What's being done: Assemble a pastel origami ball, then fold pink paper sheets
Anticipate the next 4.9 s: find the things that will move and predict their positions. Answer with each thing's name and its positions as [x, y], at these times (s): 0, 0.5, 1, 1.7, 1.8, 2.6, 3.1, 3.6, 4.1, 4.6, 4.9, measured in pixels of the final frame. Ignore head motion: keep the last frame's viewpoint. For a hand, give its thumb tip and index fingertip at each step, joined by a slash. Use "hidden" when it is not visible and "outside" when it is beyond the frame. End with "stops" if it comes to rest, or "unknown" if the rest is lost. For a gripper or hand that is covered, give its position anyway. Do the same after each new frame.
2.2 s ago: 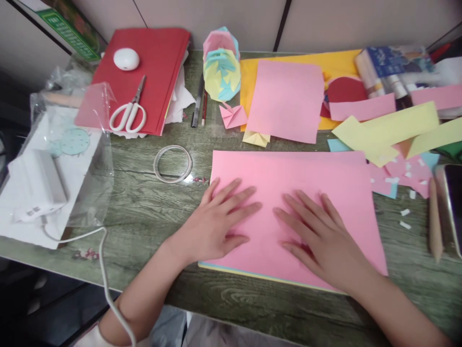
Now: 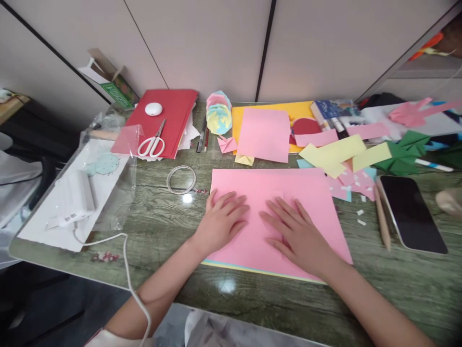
left hand: [246, 222]/[250, 210] [245, 221]/[249, 208] [244, 218]/[249, 207] [244, 218]/[249, 207] [244, 218]/[249, 207] [242, 226]/[249, 206] [244, 235]/[249, 205] unknown

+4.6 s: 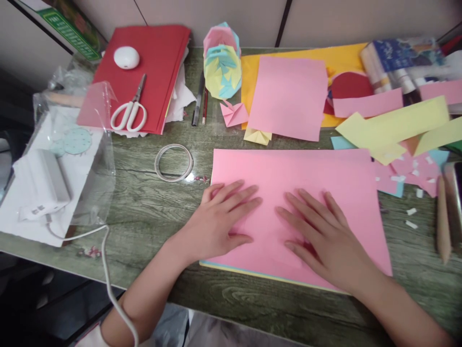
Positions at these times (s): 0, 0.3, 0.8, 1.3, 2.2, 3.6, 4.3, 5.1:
folded pink paper sheet: [267, 213] [267, 213] [267, 213] [267, 213] [281, 226] [286, 217] stops
right hand: [288, 242]/[279, 211] [287, 240]/[278, 211] [287, 241]/[279, 211] [286, 241]/[278, 212] [328, 232]/[323, 221] [329, 190]/[334, 196] [331, 185]/[333, 191] [324, 224]/[335, 233]

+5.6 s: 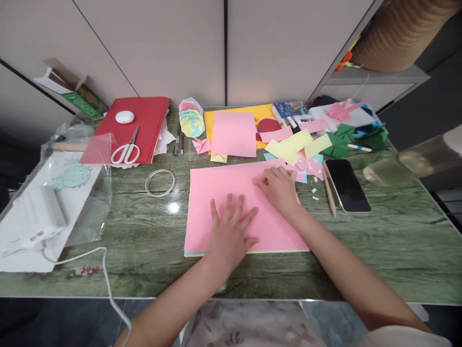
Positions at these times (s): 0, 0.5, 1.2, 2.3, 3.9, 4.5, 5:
folded pink paper sheet: [238, 205] [236, 208] [236, 208] [236, 208] [222, 212] [227, 215] [251, 228]
left hand: [260, 238]/[257, 207] [265, 282]/[259, 243] [260, 273]/[258, 240] [259, 266]/[258, 240] [248, 278]/[246, 245] [249, 275]/[247, 248] [258, 261]/[264, 255]
right hand: [258, 179]/[265, 183] [257, 180]/[264, 183] [259, 226]/[269, 229] [258, 208]/[267, 213] [242, 185]/[252, 190] [249, 179]/[253, 183] [277, 223]/[269, 219]

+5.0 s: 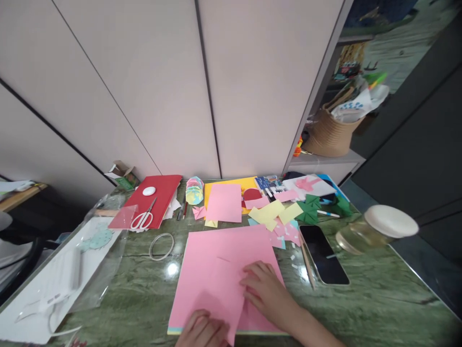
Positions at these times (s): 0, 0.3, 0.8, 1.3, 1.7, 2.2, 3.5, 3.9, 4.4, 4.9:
folded pink paper sheet: [222, 297] [223, 287] [222, 286] [221, 275] [223, 270] [232, 304] [230, 295] [222, 307] [239, 278] [232, 286]
left hand: [221, 331]/[230, 327] [219, 300]/[225, 298] [230, 336]/[234, 315] [227, 330]/[232, 306] [224, 329]/[232, 309] [221, 271]/[225, 271] [211, 265]/[213, 264] [221, 279]/[225, 277] [201, 265]/[203, 266] [220, 270]/[221, 272]
right hand: [245, 294]/[240, 289] [236, 294]/[233, 301] [244, 283]/[244, 267] [236, 272]/[230, 257] [231, 251]/[232, 251] [234, 271]/[229, 271] [239, 267]/[241, 270] [227, 276]/[228, 277] [250, 257]/[252, 260] [236, 264]/[234, 262]

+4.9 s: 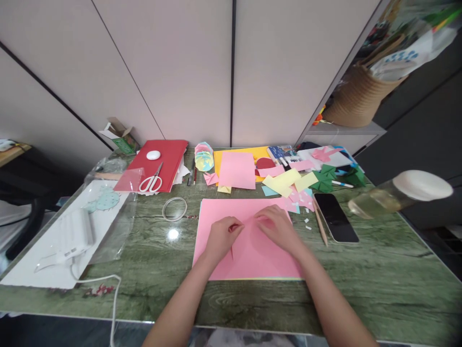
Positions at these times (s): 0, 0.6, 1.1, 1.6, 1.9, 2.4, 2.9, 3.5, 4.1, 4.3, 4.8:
folded pink paper sheet: [256, 241] [250, 234] [258, 241] [253, 250] [266, 228] [252, 245] [247, 238] [246, 245] [256, 255] [257, 248] [250, 241]
left hand: [242, 227]/[244, 230] [234, 221]/[234, 224] [233, 224]/[235, 221] [236, 232]/[240, 232] [223, 224]/[225, 226] [244, 229]/[245, 230] [235, 223]/[235, 223] [230, 212]/[241, 213] [237, 225]/[238, 227] [232, 222]/[227, 228] [232, 226]/[240, 215]
right hand: [259, 222]/[256, 221] [281, 219]/[284, 223] [262, 219]/[262, 222] [256, 224]/[256, 227] [280, 209]/[280, 211] [259, 223]/[256, 222] [276, 219]/[277, 221] [260, 221]/[260, 223] [266, 214]/[265, 219] [272, 211]/[271, 212] [265, 212]/[263, 213]

